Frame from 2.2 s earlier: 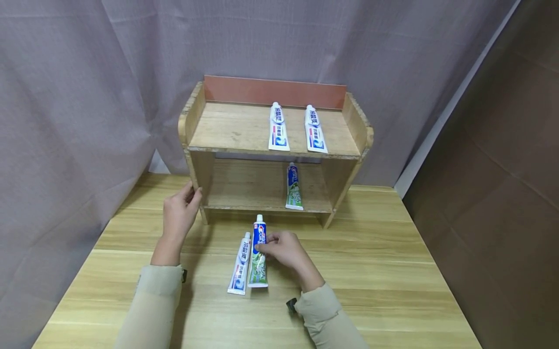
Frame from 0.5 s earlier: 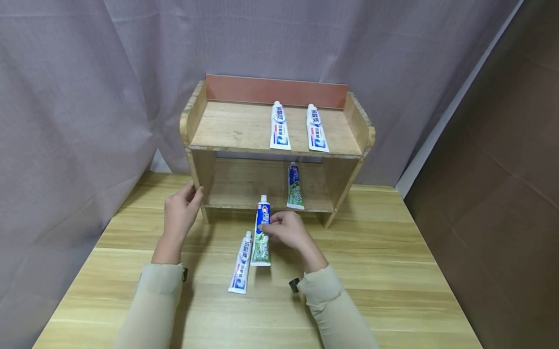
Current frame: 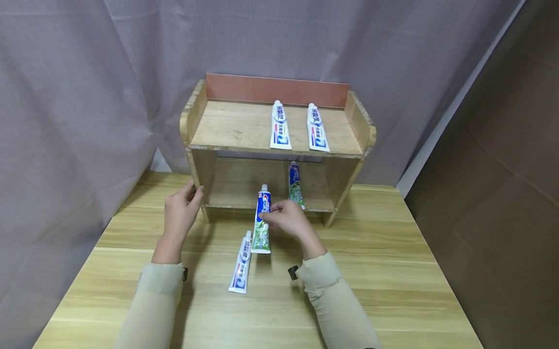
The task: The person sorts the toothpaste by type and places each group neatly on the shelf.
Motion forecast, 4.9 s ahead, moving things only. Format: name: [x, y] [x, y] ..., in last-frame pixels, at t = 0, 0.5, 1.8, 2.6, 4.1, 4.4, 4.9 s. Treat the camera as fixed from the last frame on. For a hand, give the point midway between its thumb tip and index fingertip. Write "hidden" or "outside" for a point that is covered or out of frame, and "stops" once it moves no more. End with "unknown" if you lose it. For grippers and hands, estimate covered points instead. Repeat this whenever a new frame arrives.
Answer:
blue and green toothpaste tube: [262, 220] [264, 209] [268, 192] [269, 188] stops
right hand: [273, 217] [275, 204] [278, 189] [280, 179] [281, 182] [275, 188] [277, 202]

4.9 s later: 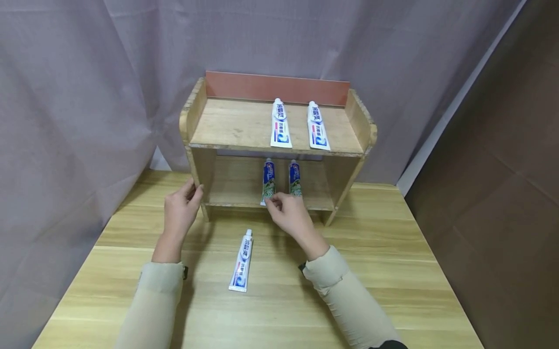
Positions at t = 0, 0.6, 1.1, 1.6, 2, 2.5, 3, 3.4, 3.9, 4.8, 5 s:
white toothpaste tube: [242, 262] [242, 262] [242, 262] [242, 262] [242, 262] [242, 261] [242, 260] [243, 261] [244, 258] [245, 255] [246, 250]
right hand: [277, 201] [272, 223] [266, 241] [251, 281] [255, 276] [254, 262] [255, 266] [254, 266] [255, 261] [256, 255] [256, 252]

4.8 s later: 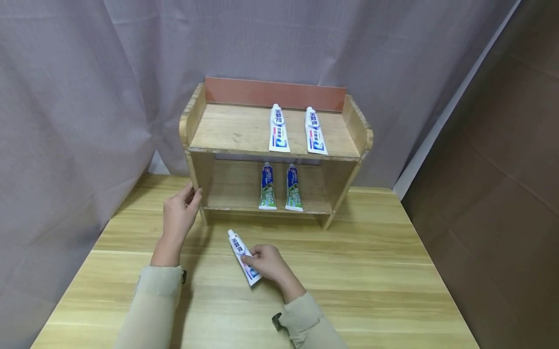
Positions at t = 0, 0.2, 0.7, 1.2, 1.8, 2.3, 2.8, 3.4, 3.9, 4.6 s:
white toothpaste tube: [244, 258] [245, 254] [246, 248] [246, 243] [246, 229] [244, 199] [242, 184] [243, 155] [243, 143] [240, 130]
right hand: [254, 258] [255, 255] [257, 249] [256, 243] [256, 234] [254, 207] [252, 191] [252, 161] [251, 149] [248, 133]

